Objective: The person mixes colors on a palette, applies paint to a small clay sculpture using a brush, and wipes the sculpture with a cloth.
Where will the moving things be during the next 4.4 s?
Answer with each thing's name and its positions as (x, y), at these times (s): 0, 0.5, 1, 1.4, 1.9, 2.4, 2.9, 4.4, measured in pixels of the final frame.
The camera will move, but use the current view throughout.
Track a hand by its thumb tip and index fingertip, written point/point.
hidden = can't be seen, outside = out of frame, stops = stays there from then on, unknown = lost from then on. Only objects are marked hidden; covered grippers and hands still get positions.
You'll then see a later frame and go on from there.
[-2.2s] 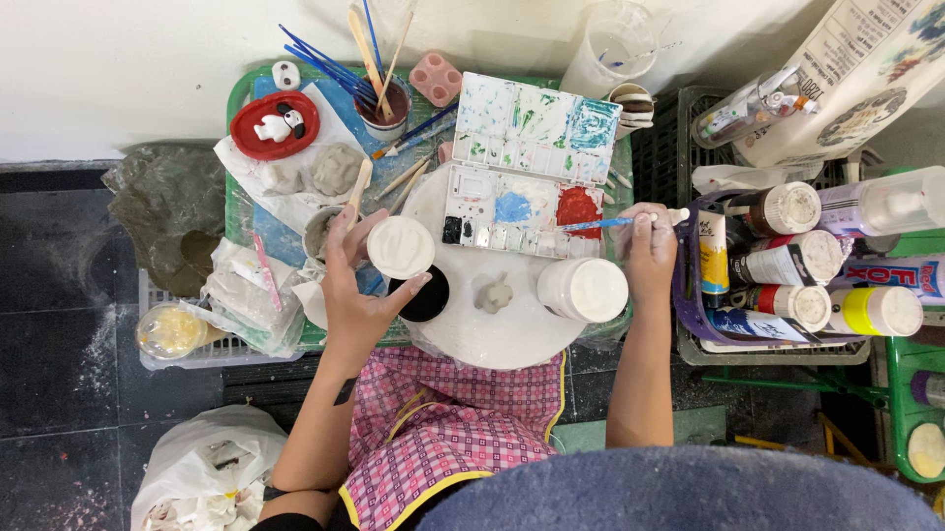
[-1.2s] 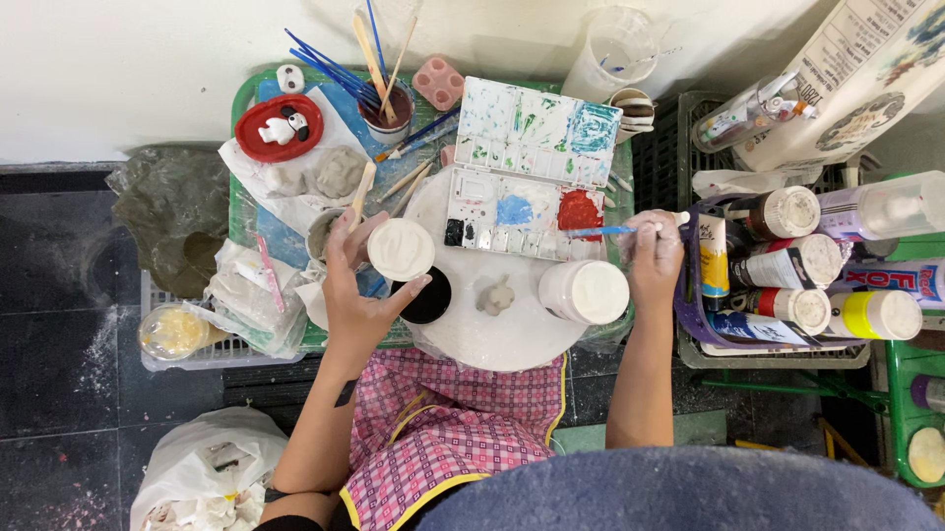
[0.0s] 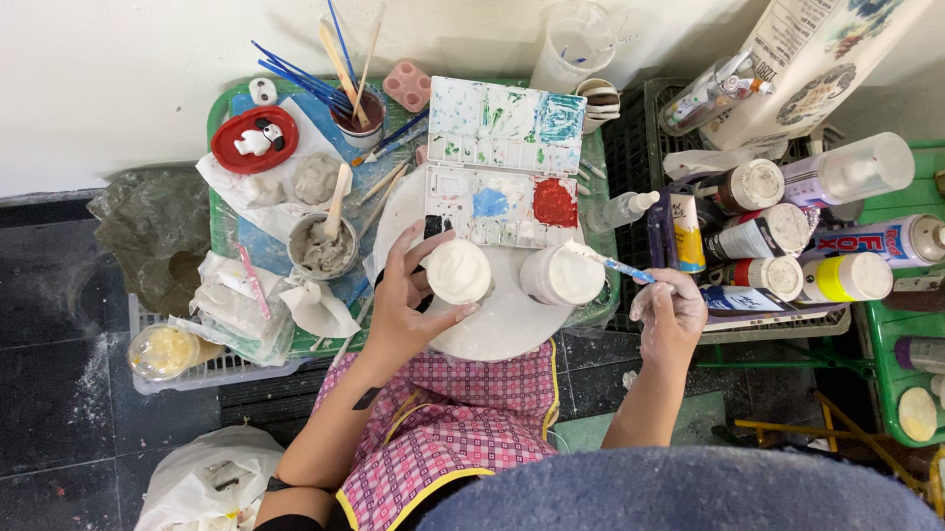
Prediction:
round white jar lid: (458, 271) (481, 280) (488, 281) (489, 281) (486, 279) (486, 278) (485, 277) (281, 281)
blue-handled paintbrush: (620, 267) (628, 299) (635, 303) (635, 304) (660, 300) (641, 292) (664, 292) (601, 179)
left hand: (471, 308)/(419, 222) (491, 318)/(448, 229) (497, 319)/(455, 229) (499, 318)/(456, 229) (497, 319)/(452, 229) (497, 318)/(451, 227) (496, 315)/(450, 225) (314, 308)/(206, 257)
right hand: (659, 283)/(653, 275) (651, 310)/(652, 306) (651, 321)/(656, 311) (657, 325)/(662, 315) (694, 322)/(692, 319) (680, 304)/(676, 305) (705, 313)/(702, 312) (655, 175)/(650, 173)

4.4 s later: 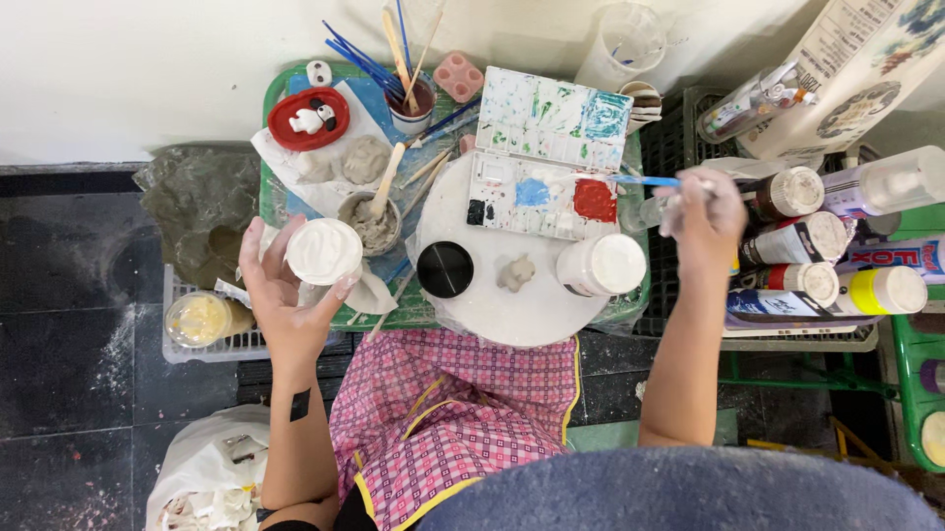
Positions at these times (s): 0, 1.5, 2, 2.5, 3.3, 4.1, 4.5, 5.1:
round white jar lid: (323, 251) (326, 250) (324, 249) (392, 256) hidden hidden (625, 268) (625, 262)
blue-handled paintbrush: (638, 180) (603, 142) (579, 132) stops
left hand: (352, 280)/(257, 221) (354, 280)/(260, 219) (353, 280)/(258, 219) (415, 288)/(338, 221) (556, 274)/(599, 228) (590, 291)/(679, 229) (596, 301)/(672, 214) (606, 302)/(662, 205)
right hand: (692, 180)/(687, 178) (622, 113)/(617, 118) (598, 97)/(606, 72) (605, 224)/(608, 207) (658, 307)/(685, 282) (643, 317)/(671, 289) (635, 310)/(658, 282) (623, 300)/(637, 272)

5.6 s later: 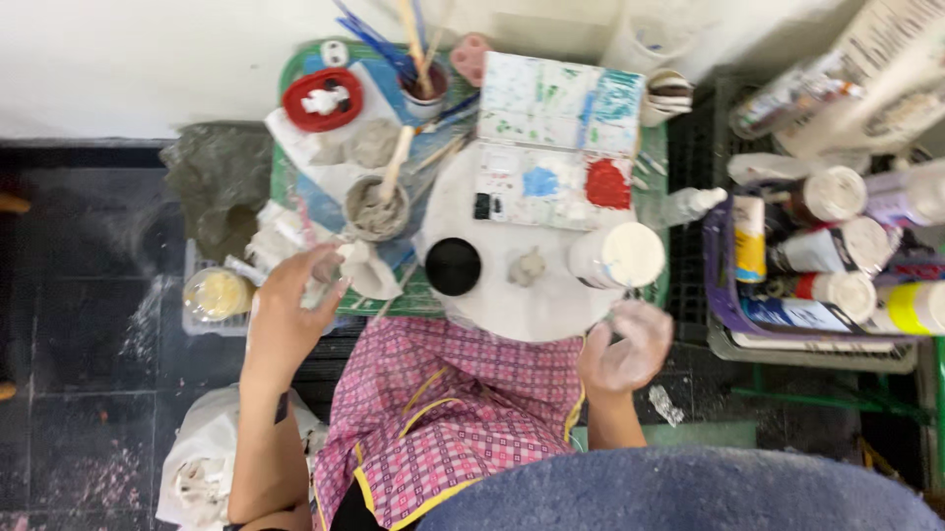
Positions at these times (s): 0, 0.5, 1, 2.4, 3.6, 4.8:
crumpled white wiping cloth: (365, 271) (345, 277) (346, 299) (658, 285) (642, 270) (639, 300)
left hand: (354, 289)/(343, 251) (347, 279)/(342, 268) (355, 340)/(344, 334) (557, 299)/(570, 235) (578, 280)/(595, 224) (582, 278)/(592, 213)
right hand: (602, 313)/(614, 309) (453, 311)/(450, 298) (397, 296)/(385, 259) (645, 274)/(655, 256) (622, 266)/(614, 249) (631, 281)/(642, 265)

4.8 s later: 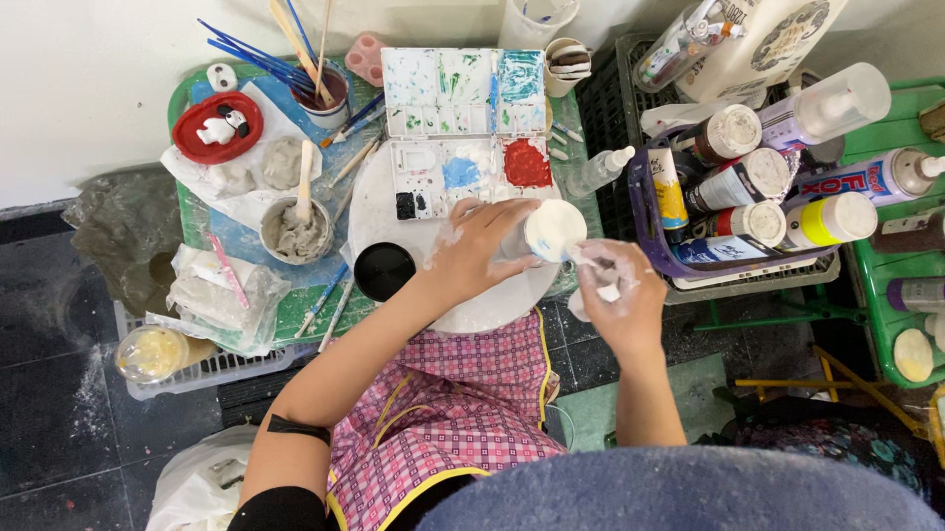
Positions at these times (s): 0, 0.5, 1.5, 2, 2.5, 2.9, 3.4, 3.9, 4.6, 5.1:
crumpled white wiping cloth: (591, 283) (580, 289) (576, 272) (597, 298) (552, 307) (529, 291) (547, 287) (532, 292) (562, 236) (586, 267)
left hand: (535, 269)/(534, 204) (529, 281)/(528, 202) (528, 274)/(524, 197) (528, 275)/(523, 200) (539, 335)/(543, 308) (518, 300)/(516, 298) (522, 328)/(523, 268) (521, 299)/(518, 277) (538, 277)/(535, 220) (535, 271)/(536, 222)
right hand: (583, 264)/(589, 248) (572, 260)/(582, 243) (562, 252)/(550, 236) (579, 277)/(568, 264) (569, 288)/(590, 276) (527, 316)/(548, 289) (548, 305)/(566, 294) (542, 311)/(557, 284) (565, 244)/(572, 221) (584, 270)/(578, 248)

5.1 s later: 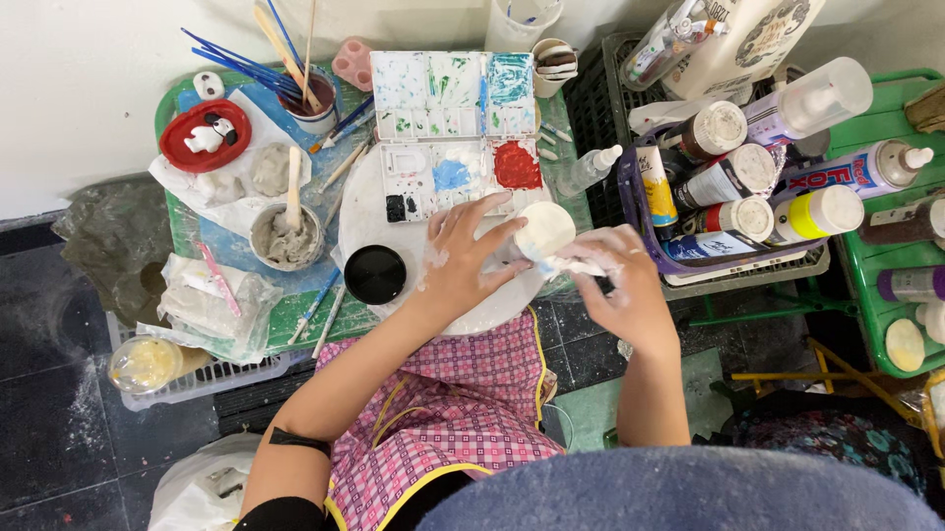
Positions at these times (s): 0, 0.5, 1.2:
crumpled white wiping cloth: (573, 265) (599, 251) (590, 244)
left hand: (523, 270)/(522, 221) (526, 264)/(509, 188) (541, 261)/(514, 174)
right hand: (571, 268)/(564, 247) (594, 254)/(599, 238) (580, 251)/(593, 241)

